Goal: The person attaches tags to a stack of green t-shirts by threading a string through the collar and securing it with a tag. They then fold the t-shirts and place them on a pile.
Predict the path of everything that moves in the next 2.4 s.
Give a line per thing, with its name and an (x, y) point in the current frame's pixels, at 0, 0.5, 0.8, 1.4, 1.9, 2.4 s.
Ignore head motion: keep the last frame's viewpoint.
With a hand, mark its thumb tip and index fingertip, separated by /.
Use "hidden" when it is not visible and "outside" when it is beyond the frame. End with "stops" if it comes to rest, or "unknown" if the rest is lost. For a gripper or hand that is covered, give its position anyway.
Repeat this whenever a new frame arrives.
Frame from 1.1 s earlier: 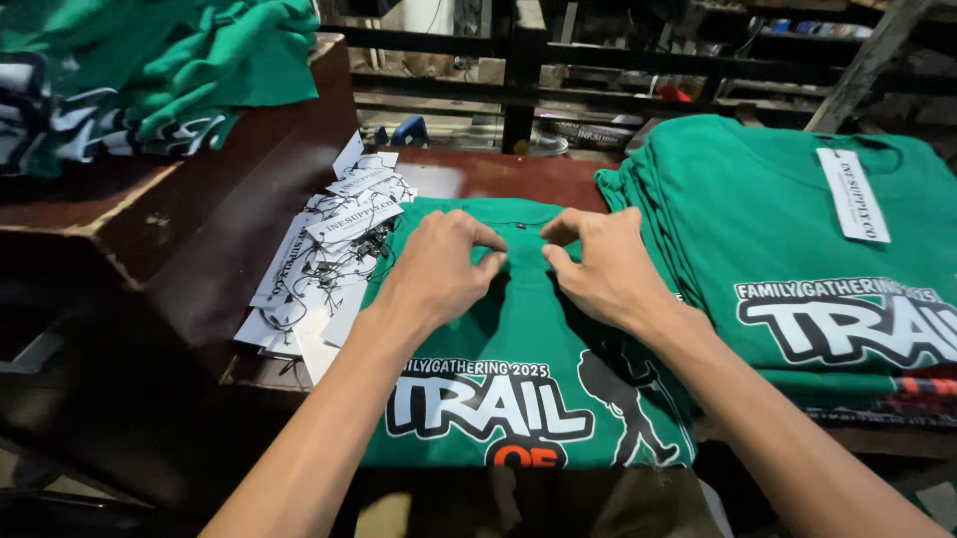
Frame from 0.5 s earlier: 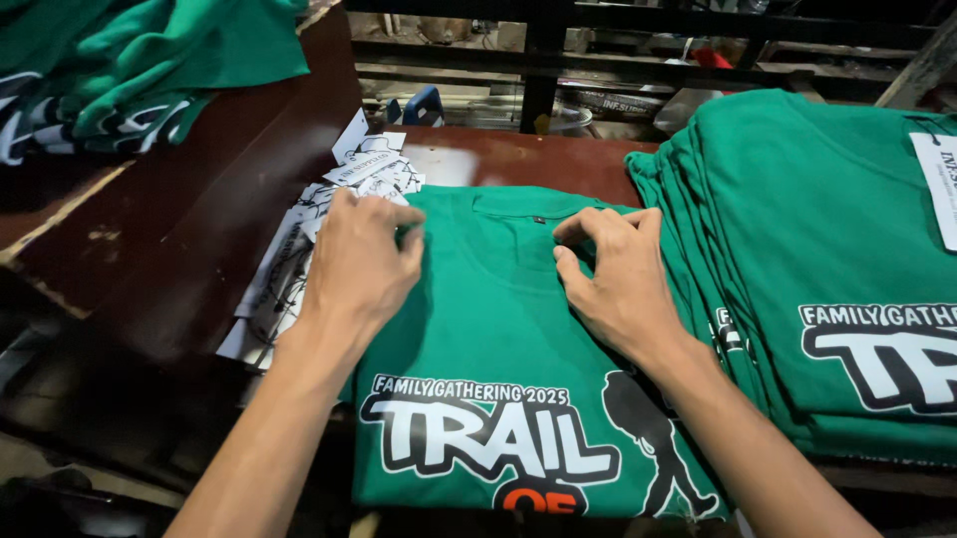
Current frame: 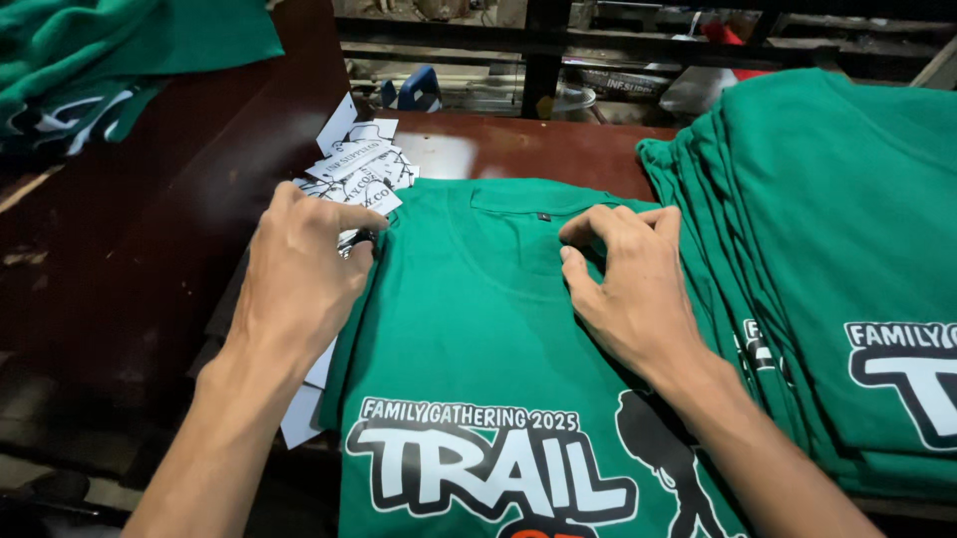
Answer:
thin black tag string: hidden hidden (406, 268) (439, 274) (358, 275) (383, 279)
left hand: (357, 257)/(387, 226) (455, 202)/(485, 184) (527, 232)/(563, 209) (353, 275)/(351, 267) (344, 275)/(337, 253) (347, 289)/(350, 290)
right hand: (569, 260)/(564, 248) (544, 236)/(538, 225) (546, 250)/(532, 216) (516, 251)/(505, 242) (372, 285)/(358, 270) (411, 275)/(412, 282)

